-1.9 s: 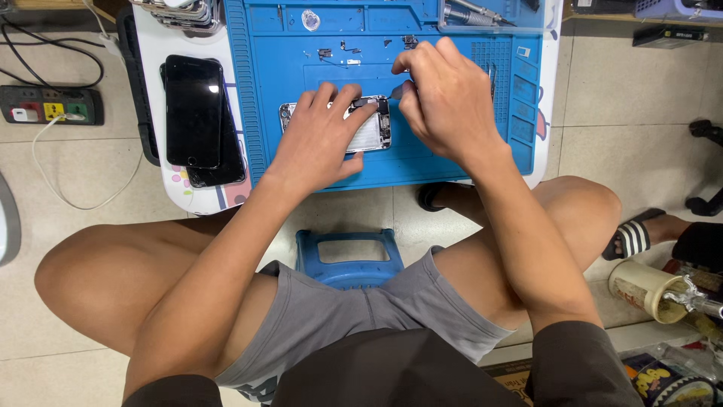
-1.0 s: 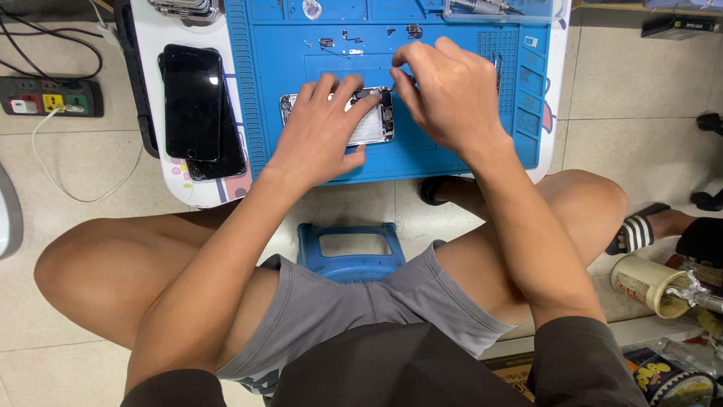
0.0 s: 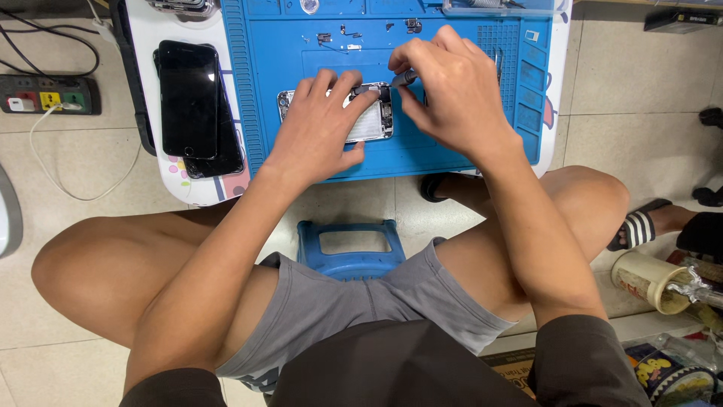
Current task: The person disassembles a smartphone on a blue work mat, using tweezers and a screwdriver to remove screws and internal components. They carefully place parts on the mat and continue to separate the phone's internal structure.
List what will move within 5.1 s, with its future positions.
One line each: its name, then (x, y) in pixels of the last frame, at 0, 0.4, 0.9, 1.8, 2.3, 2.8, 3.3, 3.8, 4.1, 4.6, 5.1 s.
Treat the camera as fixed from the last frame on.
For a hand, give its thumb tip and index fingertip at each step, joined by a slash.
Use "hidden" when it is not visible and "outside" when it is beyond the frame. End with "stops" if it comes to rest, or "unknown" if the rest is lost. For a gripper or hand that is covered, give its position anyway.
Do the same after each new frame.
silver precision screwdriver: (406, 77) (468, 43) outside outside stops
left hand: (358, 144)/(372, 93) (359, 144)/(373, 93) (372, 142)/(374, 85) (350, 114)/(341, 103) (356, 108)/(350, 96) (358, 108)/(353, 91) (359, 104)/(351, 98) (340, 102)/(346, 107) (337, 102)/(345, 107) (335, 102)/(345, 104) (339, 98)/(345, 100)
right hand: (408, 83)/(403, 66) (431, 42)/(456, 39) outside (479, 53)/(474, 41) (393, 106)/(390, 96) (377, 100)/(378, 89) (375, 89)/(383, 93) (374, 92)/(382, 94) (374, 91)/(381, 95) (376, 100)/(382, 95) (378, 98)/(385, 104)

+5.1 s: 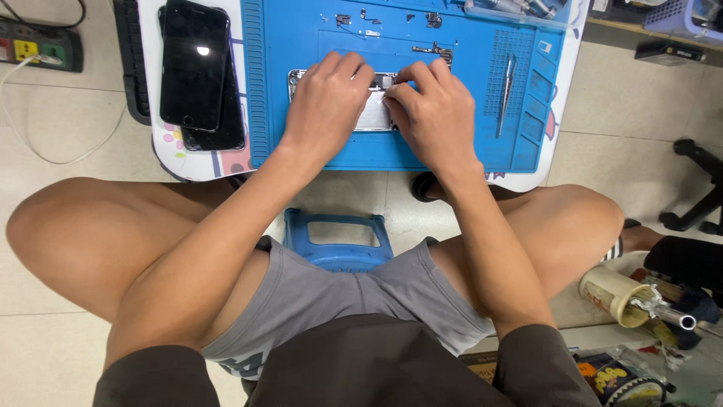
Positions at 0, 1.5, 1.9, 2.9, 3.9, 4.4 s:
curved metal tweezers: (505, 96) (508, 94) (513, 89) (404, 98) (417, 100) (405, 111)
left hand: (352, 84)/(358, 86) (368, 90)/(361, 80) (366, 87)/(361, 86) (369, 75)/(369, 67) (372, 96)/(365, 88) (374, 98)/(363, 89)
right hand: (392, 89)/(398, 95) (518, 75)/(516, 95) (511, 84)/(513, 96) (409, 95)/(411, 95) (421, 103)/(422, 98) (404, 111)/(403, 101)

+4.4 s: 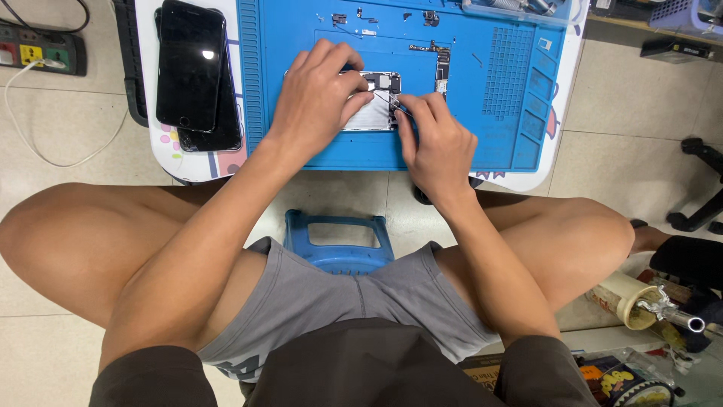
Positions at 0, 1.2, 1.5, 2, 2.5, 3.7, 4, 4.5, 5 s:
curved metal tweezers: (402, 110) (390, 109) (390, 109) (393, 113) (393, 112) (400, 114) (403, 114) (392, 114) (385, 116)
small rectangular metal phone component: hidden hidden hidden hidden hidden (369, 86) (370, 85) (334, 75) (338, 80)
left hand: (371, 97)/(360, 88) (365, 88)/(364, 87) (365, 90)/(365, 88) (364, 95)/(364, 88) (370, 93)/(361, 90) (370, 92)/(365, 90) (369, 90)/(365, 89) (356, 73)/(352, 64) (364, 78)/(364, 72)
right hand: (401, 109)/(400, 99) (388, 110)/(389, 99) (388, 109)/(389, 101) (389, 111)/(388, 102) (388, 110)/(388, 104) (393, 112)/(392, 110) (395, 111)/(395, 109) (389, 114)/(387, 113) (381, 112)/(384, 109)

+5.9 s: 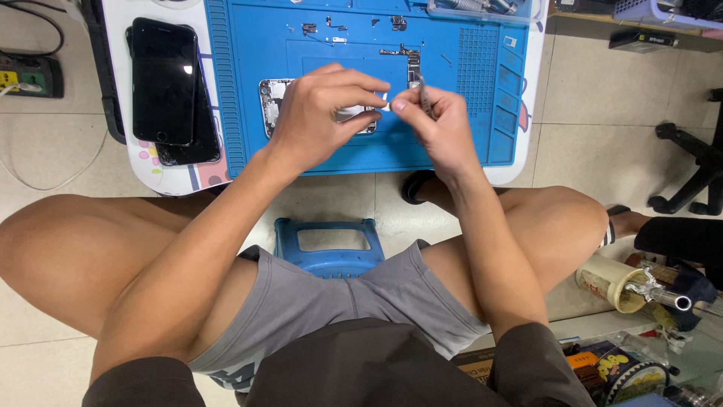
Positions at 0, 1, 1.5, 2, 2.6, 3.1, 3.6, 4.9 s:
silver precision screwdriver: (498, 5) (498, 5) (498, 5) (498, 5) (498, 5) outside (473, 58) (388, 72)
curved metal tweezers: (425, 99) (471, 53) (464, 41) (471, 84) (480, 97) stops
small rectangular metal phone component: (381, 105) (449, 51) (444, 37) stops
left hand: (382, 114)/(383, 107) (339, 93)/(341, 80) (350, 95)/(346, 78) (349, 92)/(348, 87) (360, 95)/(339, 88) (360, 93)/(342, 82) (360, 96)/(346, 82) (353, 85)/(348, 96)
right hand: (394, 102)/(394, 108) (445, 55)/(451, 53) (447, 38)/(452, 36) (470, 96)/(471, 83) (512, 3)/outside outside (479, 60)/(480, 59) (392, 64)/(403, 67)

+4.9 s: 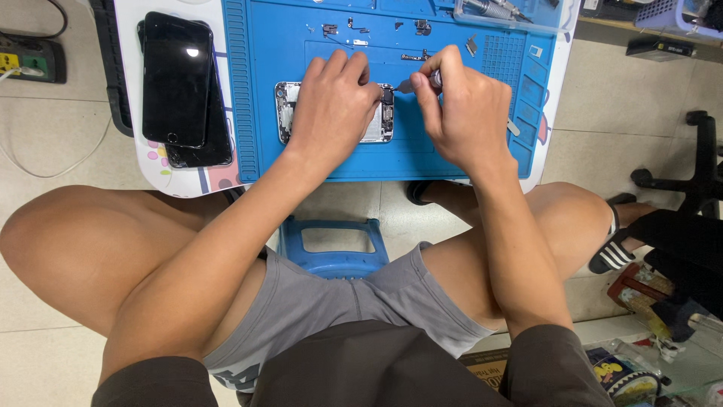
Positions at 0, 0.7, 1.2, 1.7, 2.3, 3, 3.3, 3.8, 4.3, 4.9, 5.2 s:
silver precision screwdriver: (416, 84) (410, 80) (410, 79) (404, 83) (408, 78) (416, 77) (535, 6) outside stops
curved metal tweezers: (509, 124) (509, 124) (509, 124) (509, 124) (509, 124) (509, 124) (509, 124) (509, 124) (512, 108) (537, 92) (523, 105)
right hand: (418, 74)/(430, 77) (405, 73)/(412, 63) (414, 71)/(415, 61) (415, 71)/(413, 59) (397, 76)/(410, 53) (413, 81)/(414, 59) outside outside (494, 111)/(500, 97) (523, 90)/(518, 77) (504, 100)/(505, 92)

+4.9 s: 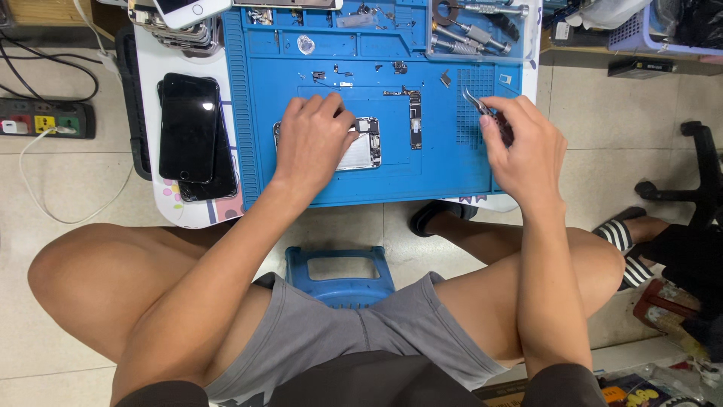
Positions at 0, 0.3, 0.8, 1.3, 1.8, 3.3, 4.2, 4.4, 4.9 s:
curved metal tweezers: (488, 114) (480, 126) (488, 116) (479, 102) (408, 122) (390, 117) (400, 128) (404, 131) (458, 149)
right hand: (487, 114)/(482, 104) (473, 124)/(473, 117) (478, 114)/(481, 108) (455, 102)/(448, 103) (395, 122)/(389, 120) (386, 126)/(386, 123) (392, 133)/(387, 129) (394, 136)/(388, 130) (427, 147)/(423, 140)

